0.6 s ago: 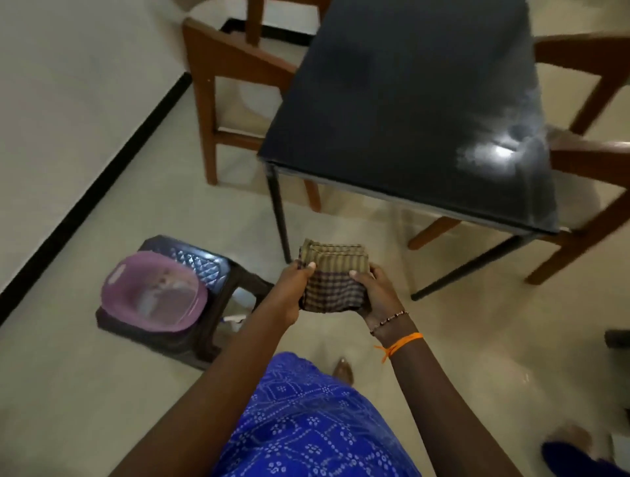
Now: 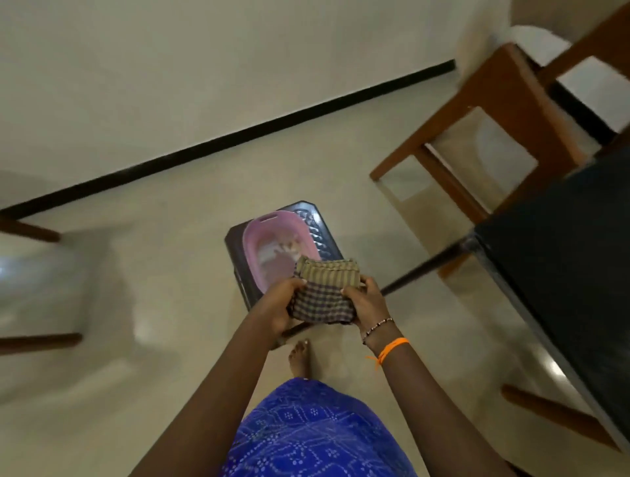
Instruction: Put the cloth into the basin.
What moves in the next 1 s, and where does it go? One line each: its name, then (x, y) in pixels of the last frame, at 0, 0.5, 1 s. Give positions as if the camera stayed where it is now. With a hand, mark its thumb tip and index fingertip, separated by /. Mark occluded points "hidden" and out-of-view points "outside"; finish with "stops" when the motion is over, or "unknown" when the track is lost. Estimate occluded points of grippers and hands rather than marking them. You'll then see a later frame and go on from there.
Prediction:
folded brown checkered cloth: (325, 290) (285, 259) (281, 260)
left hand: (307, 286)/(313, 286) (279, 249)/(286, 250) (276, 257)/(280, 258)
right hand: (342, 291)/(345, 279) (298, 261)/(296, 249) (293, 262)/(283, 257)

